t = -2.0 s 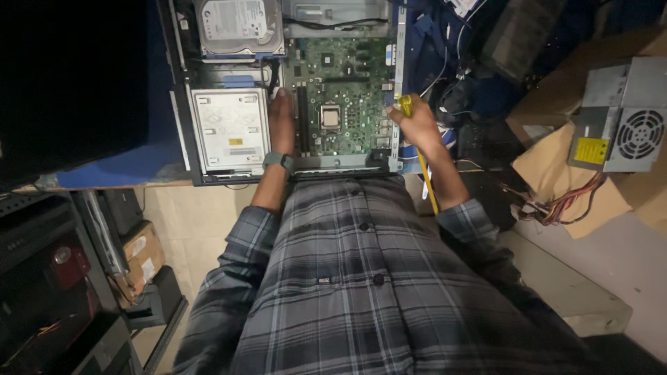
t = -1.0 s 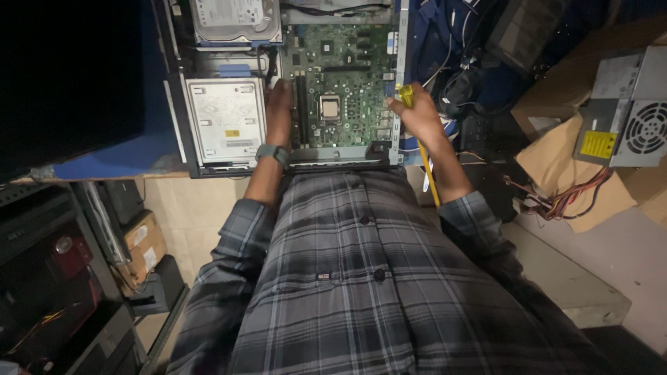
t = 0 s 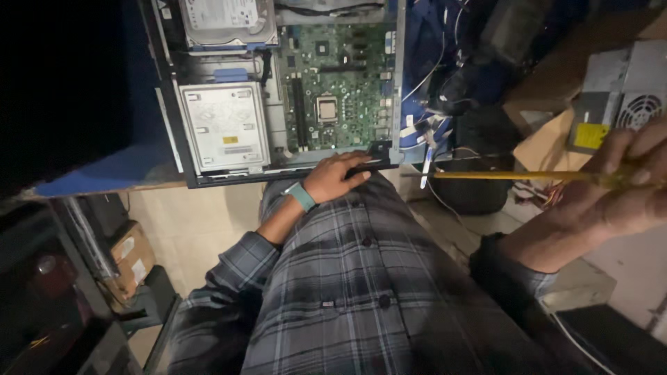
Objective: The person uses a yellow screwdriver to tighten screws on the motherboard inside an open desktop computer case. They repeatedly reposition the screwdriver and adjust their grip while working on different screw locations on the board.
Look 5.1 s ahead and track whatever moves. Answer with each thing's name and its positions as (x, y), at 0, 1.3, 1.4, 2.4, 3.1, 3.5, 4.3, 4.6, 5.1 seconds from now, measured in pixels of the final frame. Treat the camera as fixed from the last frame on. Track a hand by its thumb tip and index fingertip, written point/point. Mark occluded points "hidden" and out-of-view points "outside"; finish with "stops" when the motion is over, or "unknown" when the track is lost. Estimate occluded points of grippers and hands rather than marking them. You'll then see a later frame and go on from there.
yellow screwdriver: (558, 176) (495, 209) (497, 211) (455, 173) (443, 174) (444, 182) (423, 183) stops
left hand: (367, 176)/(370, 158) (349, 157)/(353, 146) (349, 158)/(351, 146) (345, 142)/(351, 134) (331, 133)/(338, 127) (303, 114)/(306, 106) (413, 189)/(430, 161) (421, 190)/(434, 169) (418, 190)/(419, 176)
right hand: outside/(637, 178) (595, 286)/(561, 227) (594, 285)/(550, 233) (483, 202)/(451, 193) (463, 201)/(439, 198) (471, 207)/(456, 196) (455, 184)/(435, 195) stops

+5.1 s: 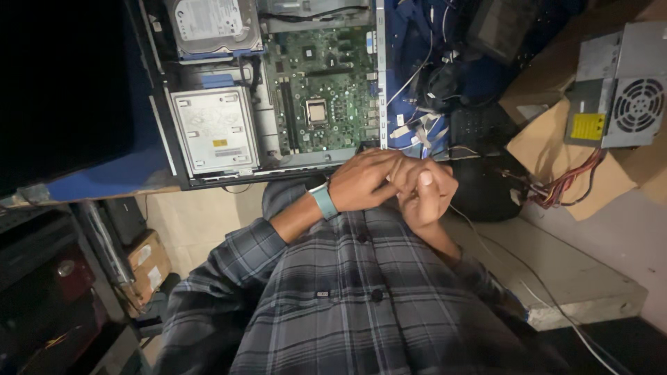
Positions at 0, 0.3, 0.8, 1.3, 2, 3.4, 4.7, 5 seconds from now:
yellow screwdriver: (402, 181) (399, 180) (401, 168) (394, 172) (406, 168) (407, 168) (410, 171) (411, 172)
left hand: (400, 187)/(402, 172) (399, 187)/(405, 159) (394, 180)/(396, 166) (350, 157)/(366, 127) (399, 179)/(408, 166) (417, 187)/(424, 161) (412, 185)/(426, 163) (410, 186)/(423, 162)
right hand: (425, 175)/(409, 190) (417, 170)/(409, 190) (426, 173)/(416, 176) (421, 179)/(419, 187) (436, 166)/(427, 163) (418, 176)/(432, 163) (422, 189)/(433, 174) (418, 183)/(430, 165)

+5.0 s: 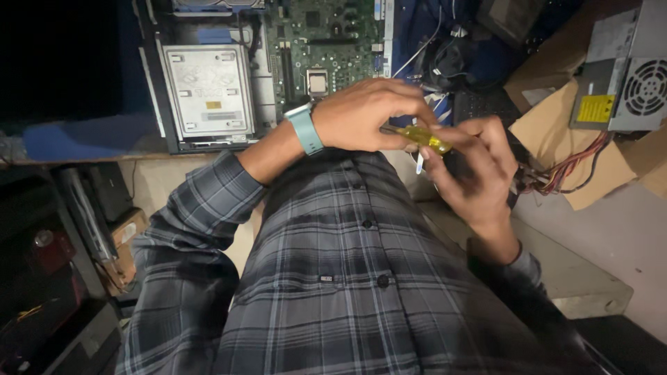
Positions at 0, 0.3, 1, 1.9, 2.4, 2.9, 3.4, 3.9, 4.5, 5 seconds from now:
yellow screwdriver: (416, 135) (413, 131) (407, 131) (418, 141) (428, 145) (425, 144) stops
left hand: (413, 152)/(429, 126) (413, 146)/(426, 121) (406, 144)/(407, 122) (410, 153)/(417, 135) (414, 154)/(432, 142) (418, 158)/(432, 139) (415, 157)/(433, 138) (417, 155)/(437, 136) (414, 155)/(419, 134) (408, 150)/(424, 140)
right hand: (423, 147)/(438, 126) (416, 149)/(432, 123) (412, 146)/(432, 124) (429, 157)/(448, 144) (429, 159)/(460, 142) (429, 159)/(452, 144) (424, 158)/(445, 148) (434, 159)/(454, 147) (426, 162)/(449, 147) (442, 164)/(448, 153)

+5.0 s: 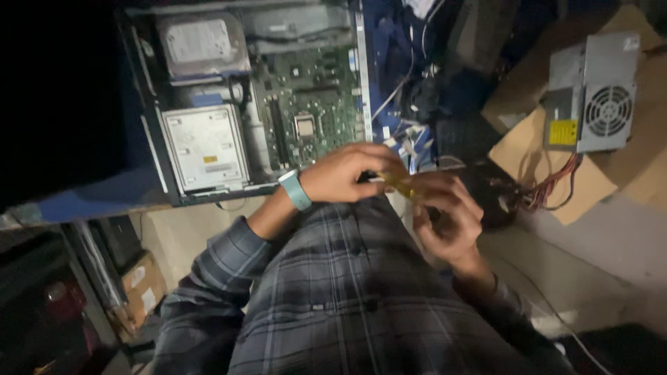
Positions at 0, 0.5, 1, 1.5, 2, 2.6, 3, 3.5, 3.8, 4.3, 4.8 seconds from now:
yellow screwdriver: (397, 184) (393, 186) (396, 185) (398, 187) (398, 187) (386, 188) (387, 189) (393, 189) (389, 188) (390, 192) (384, 194)
left hand: (388, 191)/(402, 181) (389, 194)/(400, 180) (387, 196)/(401, 174) (393, 195)/(395, 177) (395, 199)/(402, 172) (298, 160)/(301, 148) (294, 167)/(299, 158) (376, 204)/(390, 177) (392, 199)/(392, 180) (387, 205)/(400, 184) (387, 199)/(383, 177)
right hand: (418, 204)/(421, 195) (406, 202)/(411, 194) (401, 199)/(408, 188) (403, 197)/(421, 183) (402, 198)/(418, 184) (400, 202)/(416, 192) (408, 205)/(411, 196) (406, 206)/(415, 198) (394, 209)/(409, 196) (397, 208)/(410, 197) (384, 207)/(397, 196)

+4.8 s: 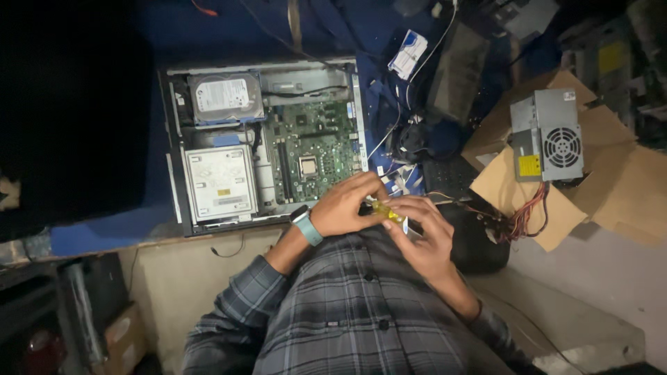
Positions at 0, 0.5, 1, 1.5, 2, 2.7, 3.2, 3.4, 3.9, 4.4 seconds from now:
yellow screwdriver: (384, 210) (387, 206) (387, 210) (397, 202) (397, 201) (395, 202) (393, 206) (393, 211) (394, 210) (396, 206)
left hand: (386, 217)/(382, 198) (362, 192)/(363, 181) (389, 222)/(389, 203) (340, 179)/(342, 165) (336, 175)/(342, 165) (390, 212)/(393, 195) (391, 217)/(403, 200) (390, 222)/(394, 207) (389, 219)/(394, 203) (391, 217)/(392, 199)
right hand: (384, 220)/(395, 208) (397, 220)/(407, 207) (389, 223)/(402, 206) (402, 214)/(413, 197) (402, 213)/(416, 195) (395, 213)/(409, 195) (398, 218)/(407, 202) (394, 222)/(412, 208) (399, 220)/(413, 204) (397, 219)/(414, 201)

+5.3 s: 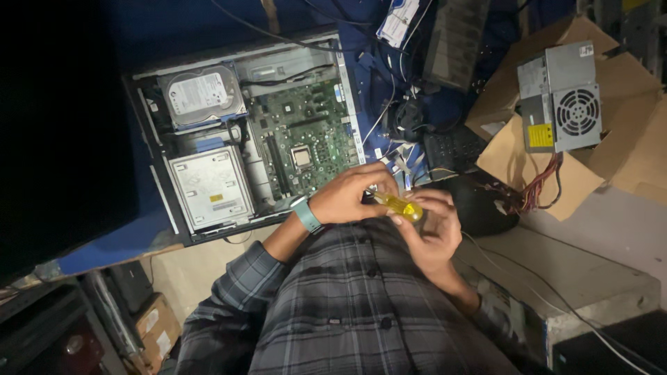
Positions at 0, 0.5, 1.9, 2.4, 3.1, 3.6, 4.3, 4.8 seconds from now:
yellow screwdriver: (394, 203) (394, 203) (395, 208) (387, 203) (387, 205) (385, 200) (370, 184) (346, 176)
left hand: (387, 212)/(393, 193) (388, 214)/(398, 197) (378, 210)/(389, 198) (376, 212)/(384, 196) (374, 210)/(387, 195) (369, 198)/(371, 190) (362, 190)/(362, 181) (354, 189)/(360, 180)
right hand: (396, 215)/(422, 201) (399, 218)/(410, 200) (392, 216)/(411, 196) (389, 216)/(407, 196) (396, 217)/(406, 200) (389, 213)/(401, 190) (414, 201)/(425, 180) (416, 195)/(425, 180)

